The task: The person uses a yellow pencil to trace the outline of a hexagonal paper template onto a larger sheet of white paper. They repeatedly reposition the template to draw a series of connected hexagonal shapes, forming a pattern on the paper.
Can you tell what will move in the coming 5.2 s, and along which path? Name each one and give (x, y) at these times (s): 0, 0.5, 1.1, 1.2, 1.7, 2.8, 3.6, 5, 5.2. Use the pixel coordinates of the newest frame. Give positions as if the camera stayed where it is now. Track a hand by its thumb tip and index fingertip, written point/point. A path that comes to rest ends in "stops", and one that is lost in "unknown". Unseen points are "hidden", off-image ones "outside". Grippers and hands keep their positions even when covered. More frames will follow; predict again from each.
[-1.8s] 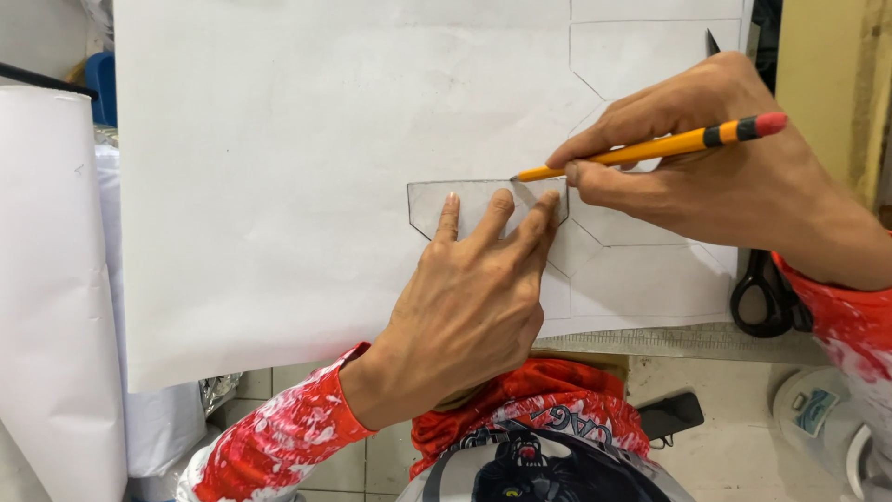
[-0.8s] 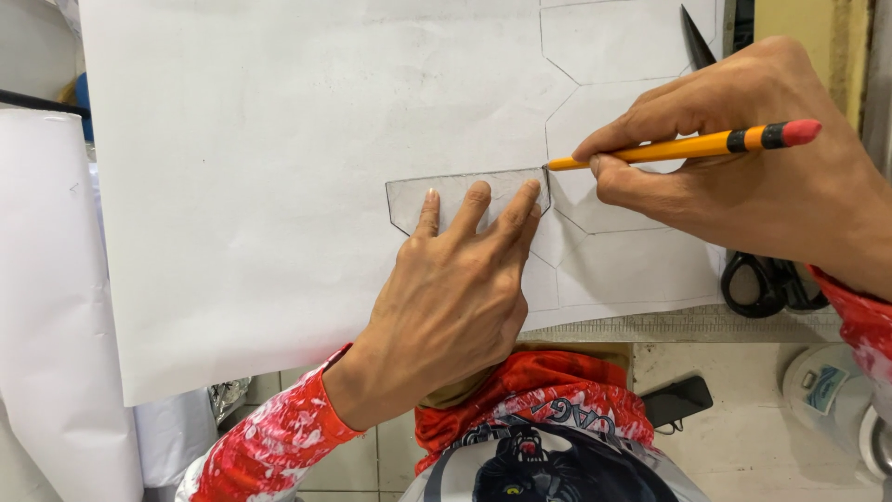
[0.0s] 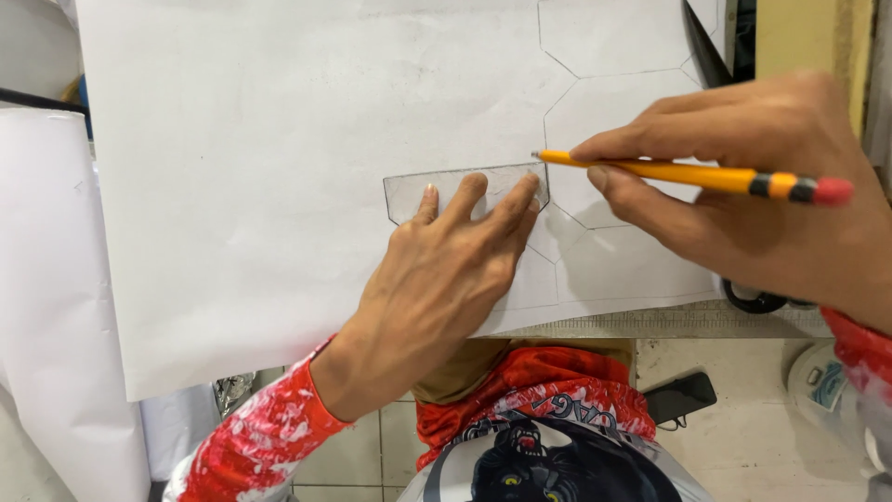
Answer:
yellow pencil: (690, 174) (606, 204) (547, 242) (534, 239) (452, 258) (323, 320) (361, 298) (334, 331) (336, 334)
left hand: (490, 248)/(525, 194) (457, 237)/(529, 182) (454, 217)/(484, 199) (448, 218)/(484, 199) (441, 220)/(442, 199) (350, 232)/(340, 231) (382, 218)/(373, 219) (377, 251)/(375, 254) (378, 252)/(376, 254)
right hand: (591, 169)/(573, 151) (562, 191)/(573, 181) (528, 226)/(514, 211) (524, 220)/(520, 190) (504, 213)/(460, 213) (519, 204)/(424, 230) stops

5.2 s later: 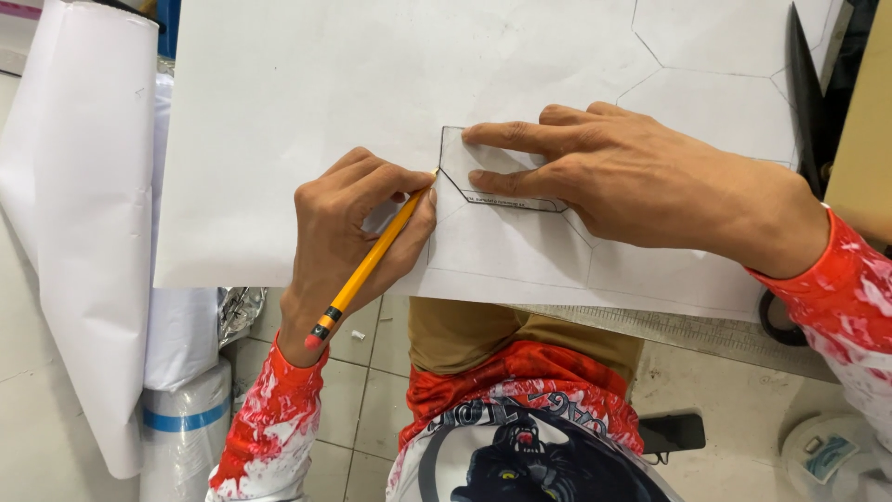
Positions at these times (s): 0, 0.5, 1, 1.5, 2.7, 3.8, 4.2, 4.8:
yellow pencil: (374, 258) (377, 223) (357, 264) (360, 249) (351, 218) (323, 190) (310, 173) (425, 49)
hexagonal paper template: (514, 169) (517, 167) (517, 170) (516, 169) (519, 169) (598, 101) (564, 89) (532, 93)
left hand: (432, 188)/(429, 190) (438, 163)/(435, 163) (449, 220)/(450, 219) (451, 208)/(447, 212) (447, 193)/(443, 204) (406, 150)/(398, 120) (400, 155)/(396, 97) (499, 89)/outside
right hand: (575, 176)/(477, 186) (572, 177)/(477, 184) (572, 178)/(475, 186) (575, 178)/(477, 187) (574, 175)/(477, 186) (552, 103)/(651, 58) (561, 74)/(594, 65) (567, 68)/(575, 43)

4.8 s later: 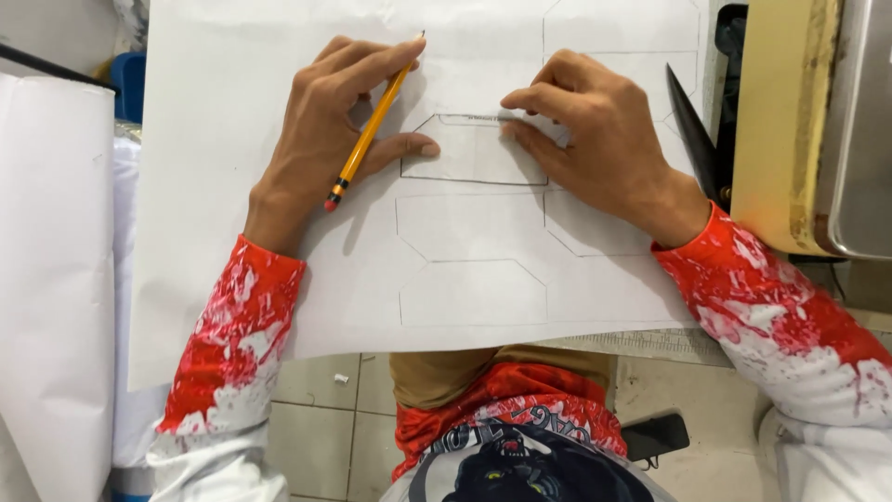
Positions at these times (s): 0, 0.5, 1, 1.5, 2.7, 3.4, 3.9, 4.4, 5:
yellow pencil: (375, 121) (357, 114) (369, 119) (450, 219) (473, 214) (467, 220) (592, 372) (565, 323) (563, 313)
hexagonal paper template: (474, 149) (489, 206) (497, 196) (509, 209) (479, 220) (475, 212) (473, 230) (473, 219) (481, 217)
left hand: (444, 148)/(424, 44) (431, 107)/(406, 36) (432, 97)/(412, 42) (507, 229)/(532, 172) (512, 238)/(530, 159) (498, 187)/(530, 159) (513, 248)/(527, 197) (512, 236)/(512, 213) (509, 228)/(519, 208)
right hand: (501, 125)/(505, 105) (493, 170)/(477, 164) (514, 226)/(461, 232) (539, 268)/(531, 239) (489, 324)/(511, 265) (458, 227)/(439, 231) (552, 312)/(566, 291) (525, 282)/(512, 257) (519, 282)/(511, 246)

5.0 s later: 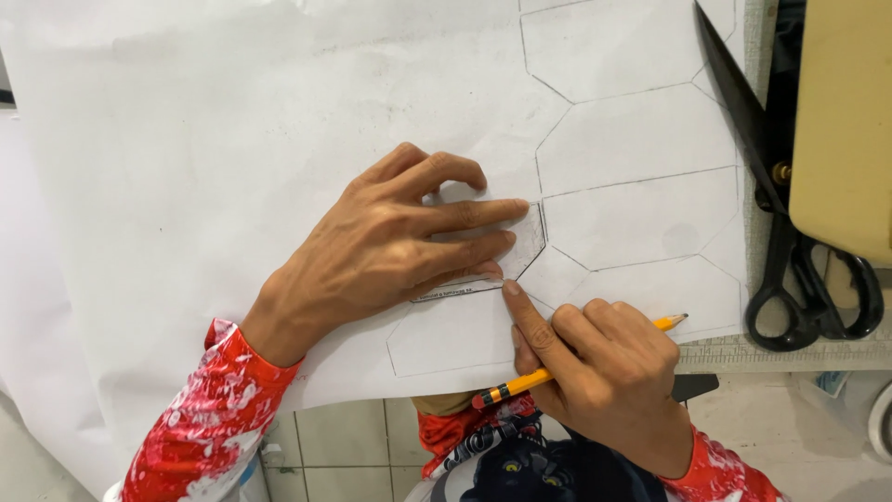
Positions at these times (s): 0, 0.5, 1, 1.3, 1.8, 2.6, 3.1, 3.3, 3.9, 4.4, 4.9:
yellow pencil: (580, 361) (581, 361) (582, 359) (580, 361) (581, 358) (584, 365) (582, 364) (580, 362) (581, 363) (580, 362) (645, 420)
right hand: (522, 322)/(507, 282) (521, 322)/(508, 280) (523, 321)/(507, 279) (525, 321)/(507, 281) (524, 321)/(507, 279) (509, 341)/(509, 296) (510, 337)/(510, 295) (509, 336)/(507, 289) (511, 336)/(508, 284) (510, 339)/(508, 285) (583, 383)/(579, 340)

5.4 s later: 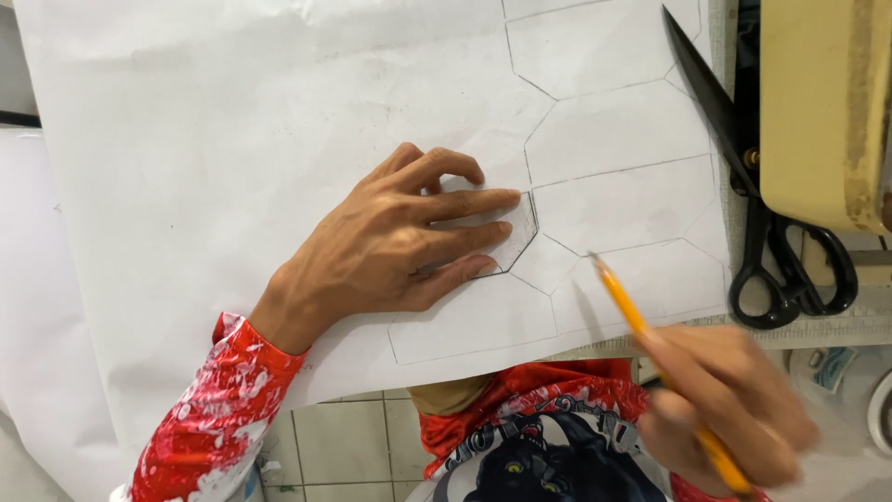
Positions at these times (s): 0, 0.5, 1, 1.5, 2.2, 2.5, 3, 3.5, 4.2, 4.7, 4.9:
yellow pencil: (675, 382) (603, 355) (595, 356) (603, 372) (566, 394) (601, 364) (618, 374) (645, 302) (635, 299) (598, 112) (514, 115)
hexagonal paper template: (459, 237) (456, 237) (457, 238) (458, 238) (456, 238) (457, 240) (455, 237) (412, 135) (424, 110) (436, 165) (435, 185)
left hand: (497, 263)/(504, 237) (494, 263)/(505, 236) (495, 262)/(501, 236) (494, 259)/(501, 235) (493, 257)/(499, 235) (496, 262)/(502, 232) (494, 258)/(497, 234) (445, 148)/(408, 127) (417, 113)/(433, 91) (425, 153)/(466, 128) (413, 160)/(475, 155)
right hand: (669, 395)/(652, 343) (584, 323)/(575, 303) (582, 314)/(570, 298) (584, 342)/(574, 328) (547, 338)/(535, 343) (585, 304)/(571, 298) (600, 346)/(589, 334) (609, 282)/(607, 236) (607, 267)/(589, 251) (561, 126)/(600, 137) (492, 146)/(482, 97)

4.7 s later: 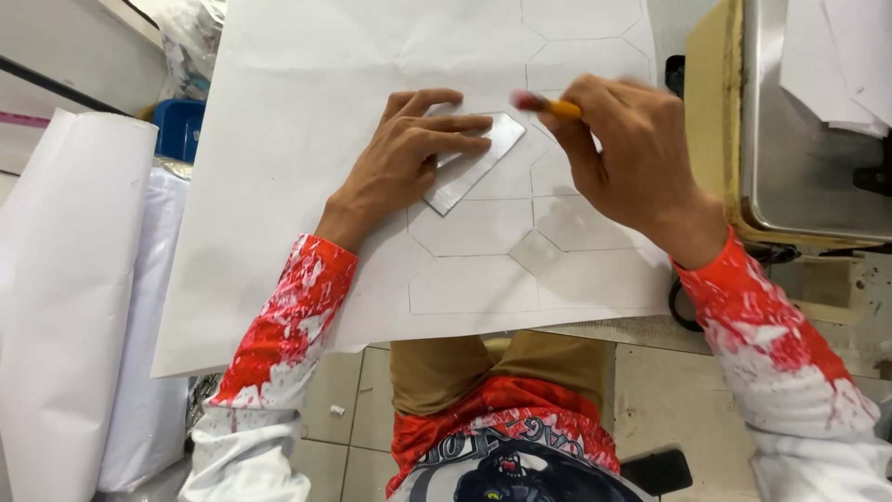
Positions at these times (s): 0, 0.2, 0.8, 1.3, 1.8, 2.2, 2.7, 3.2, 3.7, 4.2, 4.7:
yellow pencil: (571, 110) (525, 136) (529, 153) (527, 154) (527, 142) (523, 149) (524, 149) (527, 152) (524, 152) stops
left hand: (461, 150)/(492, 137) (451, 155)/(495, 154) (439, 164)/(449, 150) (436, 161)/(446, 147) (436, 162)/(447, 146) (435, 162)/(445, 145) (427, 175)/(441, 149) stops
right hand: (549, 110)/(573, 131) (507, 154)/(506, 122) (513, 172)/(514, 149) (515, 171)/(509, 138) (514, 165)/(512, 134) (509, 178)/(513, 136) stops

